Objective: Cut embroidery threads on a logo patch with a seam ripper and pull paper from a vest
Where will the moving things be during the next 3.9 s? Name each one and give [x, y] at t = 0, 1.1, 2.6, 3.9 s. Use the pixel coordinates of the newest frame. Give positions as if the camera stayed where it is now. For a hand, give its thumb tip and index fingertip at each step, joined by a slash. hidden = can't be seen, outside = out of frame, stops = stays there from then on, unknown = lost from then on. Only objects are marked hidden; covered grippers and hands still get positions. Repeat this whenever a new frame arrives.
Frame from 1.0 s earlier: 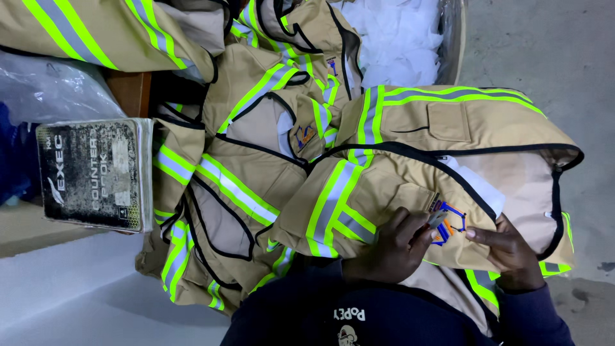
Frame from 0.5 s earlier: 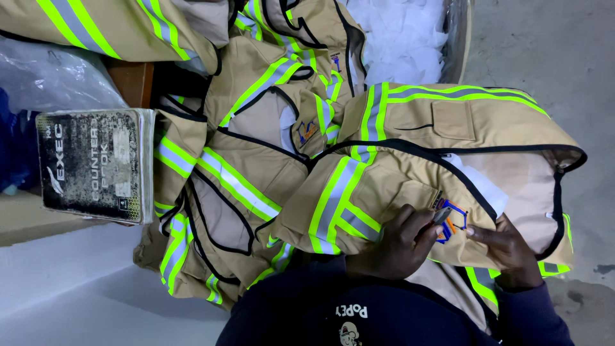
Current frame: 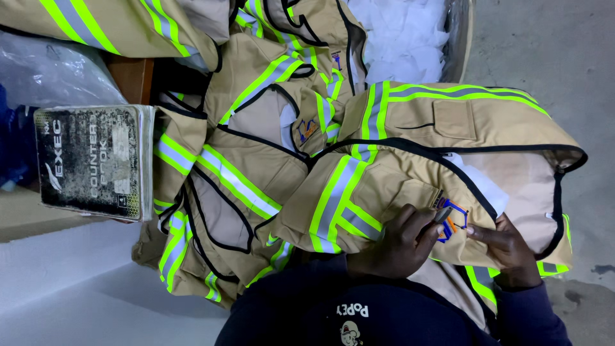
small metal thread cutter: [441, 215] [430, 214] [429, 209] [435, 215]
left hand: [439, 232]/[438, 221] [432, 230]/[430, 218] [428, 225]/[429, 211] [428, 229]/[435, 214]
right hand: [467, 236]/[461, 198] [476, 236]/[470, 199] stops

